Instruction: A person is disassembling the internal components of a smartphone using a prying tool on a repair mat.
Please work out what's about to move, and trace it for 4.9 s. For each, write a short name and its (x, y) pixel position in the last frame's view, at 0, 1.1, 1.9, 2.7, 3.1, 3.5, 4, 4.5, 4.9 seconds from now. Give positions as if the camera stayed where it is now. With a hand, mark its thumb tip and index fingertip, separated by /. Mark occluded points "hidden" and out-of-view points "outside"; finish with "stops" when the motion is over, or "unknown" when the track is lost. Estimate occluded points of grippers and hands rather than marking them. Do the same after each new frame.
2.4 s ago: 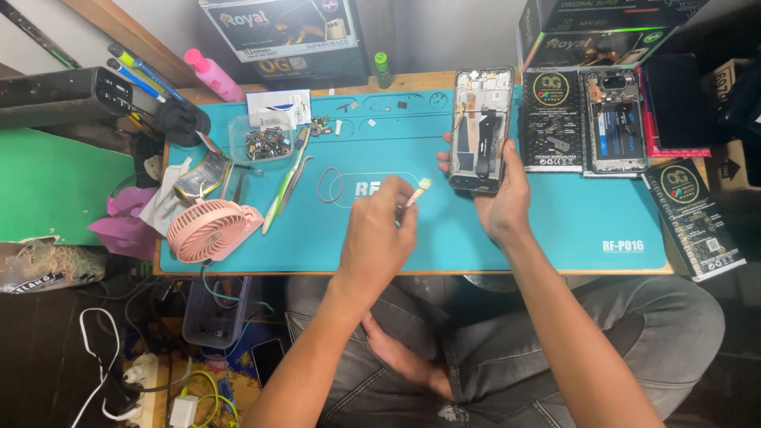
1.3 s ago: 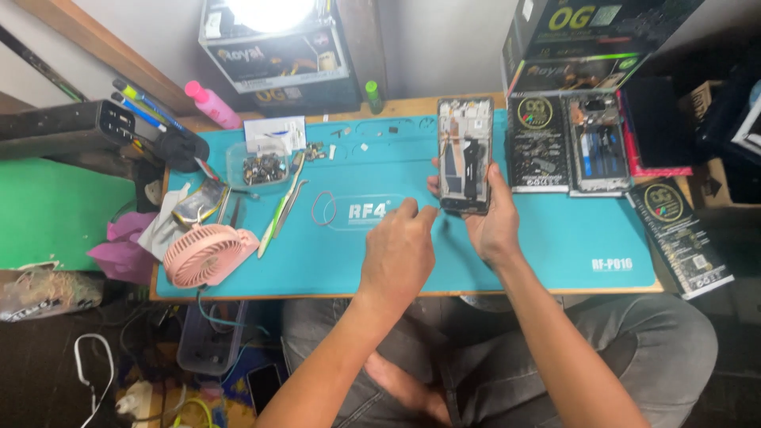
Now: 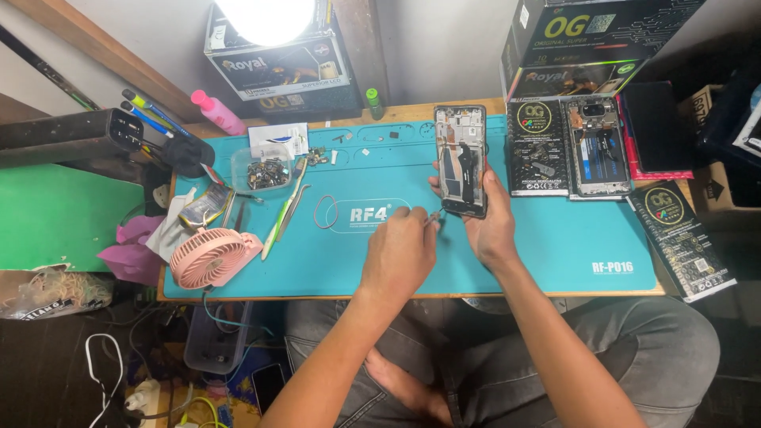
bronze precision screwdriver: (414, 231) (419, 228) (352, 249) (406, 227) (410, 222) (413, 223) stops
left hand: (428, 226)/(422, 233) (428, 222)/(420, 234) (375, 237)/(376, 235) (416, 221)/(418, 219) (419, 218)/(422, 217) (424, 218)/(419, 223) (422, 223)/(420, 212) (422, 221)/(421, 217) (433, 220)/(419, 217)

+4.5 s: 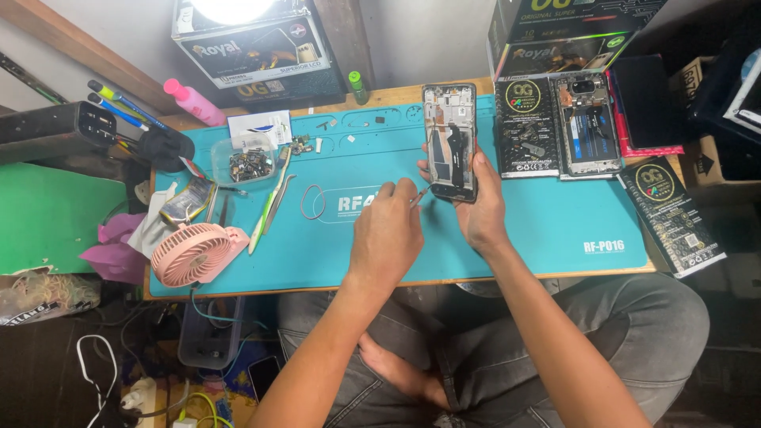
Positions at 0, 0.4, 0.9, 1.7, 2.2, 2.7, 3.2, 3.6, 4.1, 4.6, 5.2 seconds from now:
bronze precision screwdriver: (409, 206) (407, 207) (407, 207) (407, 206) (405, 207) (338, 236) (320, 231) (306, 227) stops
left hand: (411, 208)/(410, 204) (422, 206)/(409, 204) (422, 210)/(408, 199) (410, 206)/(407, 208) (408, 210)/(407, 212) (364, 216)/(366, 223) (323, 227)/(328, 196) (408, 214)/(409, 202) (457, 202)/(461, 195) stops

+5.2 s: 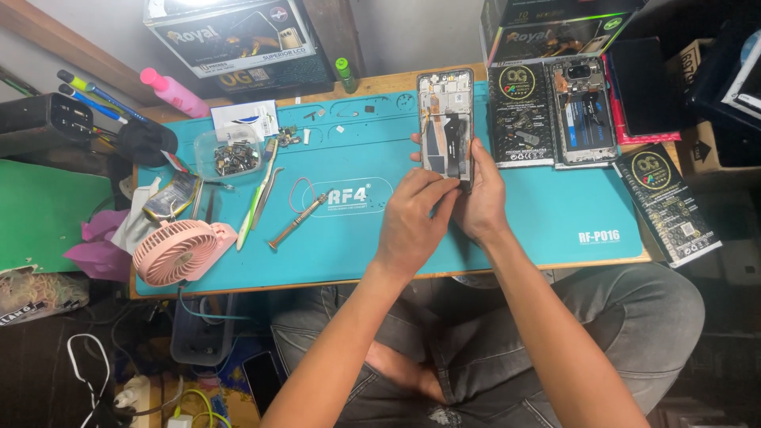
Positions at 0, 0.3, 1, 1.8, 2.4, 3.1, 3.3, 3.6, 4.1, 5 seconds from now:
black flex ribbon cable: (453, 140) (445, 141) (440, 140) (443, 139) (441, 141) (439, 141) (439, 142) (434, 143) (444, 136) (449, 139)
right hand: (476, 138)/(441, 122) (472, 140)/(438, 124) (465, 134)/(439, 119) (471, 141)/(440, 120) (469, 140)/(442, 122) (462, 134)/(435, 120) (462, 132)/(433, 122) (465, 126)/(418, 147) (472, 126)/(431, 123) (466, 125)/(442, 113)

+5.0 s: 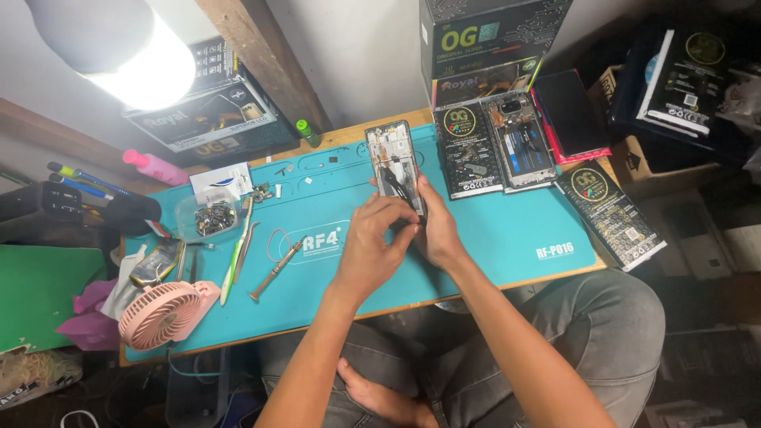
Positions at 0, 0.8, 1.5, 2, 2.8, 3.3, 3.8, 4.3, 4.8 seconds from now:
opened smartphone frame: (396, 172) (398, 181) (395, 182) (396, 184) (400, 189) (396, 189) (398, 191) stops
small black speaker module: hidden (342, 242) (313, 243) (333, 216) stops
black flex ribbon cable: (396, 184) (402, 187) (404, 186) (403, 189) (406, 196) (402, 197) (391, 204) (386, 203) (393, 208)
left hand: (417, 227)/(419, 223) (324, 220)/(351, 208) (307, 255)/(314, 225) (315, 219)/(318, 202) (397, 253)/(380, 236) (397, 247)/(387, 233) (366, 233)/(368, 230) (365, 238)/(375, 238) (373, 243)/(383, 242)
right hand: (406, 172)/(388, 162) (421, 177)/(397, 165) (415, 179)/(393, 165) (416, 180)/(391, 170) (425, 187)/(392, 178) (421, 189)/(391, 178) (423, 190)/(393, 179) (423, 192)/(394, 180) (393, 211)/(399, 184)

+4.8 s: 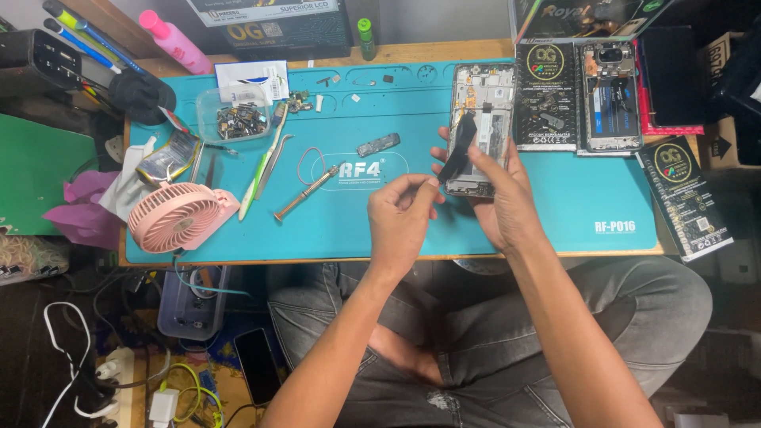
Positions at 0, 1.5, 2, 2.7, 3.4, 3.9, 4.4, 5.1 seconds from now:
opened smartphone frame: (479, 132) (559, 127) (519, 132) (467, 197) (466, 201) (477, 195) (478, 191) (494, 188)
black flex ribbon cable: (459, 147) (451, 148) hidden hidden hidden (482, 122) stops
left hand: (431, 184)/(442, 185) (423, 173)/(439, 175) (458, 183)/(464, 185) (436, 138)/(447, 132) (432, 160)/(432, 151) (441, 160)/(434, 144) (445, 158)/(438, 139) (456, 153)/(449, 134)
right hand: (469, 150)/(477, 119) (596, 143)/(566, 106) (557, 150)/(529, 108) (492, 154)/(441, 172) (497, 147)/(454, 148) (496, 141)/(448, 141) (499, 136)/(453, 144) (506, 129)/(458, 139)

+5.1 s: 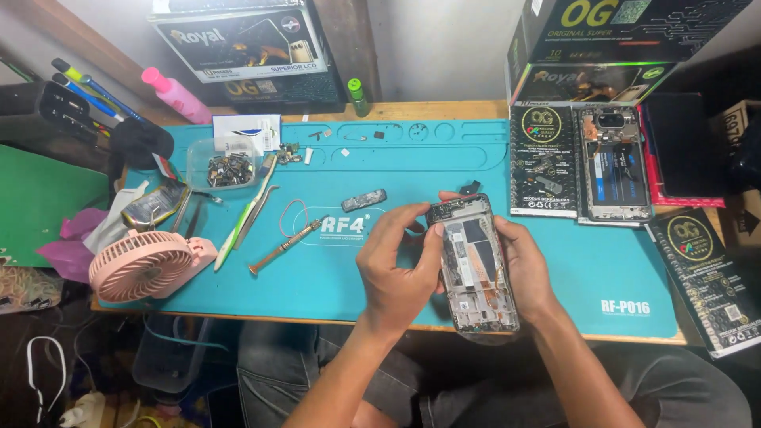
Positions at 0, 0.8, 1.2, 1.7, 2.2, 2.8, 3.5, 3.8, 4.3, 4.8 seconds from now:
left hand: (434, 223)/(426, 203) (433, 222)/(426, 204) (433, 221)/(426, 206) (432, 221)/(427, 207) (436, 217)/(438, 207) (437, 217)/(443, 213) (442, 220)/(443, 217) (436, 217)/(442, 214) (443, 221)/(444, 218) (444, 220)/(444, 220)
right hand: (486, 203)/(437, 208) (491, 206)/(450, 218) (486, 199)/(439, 215) (489, 203)/(440, 213) (495, 228)/(446, 194) (491, 231)/(445, 195) stops

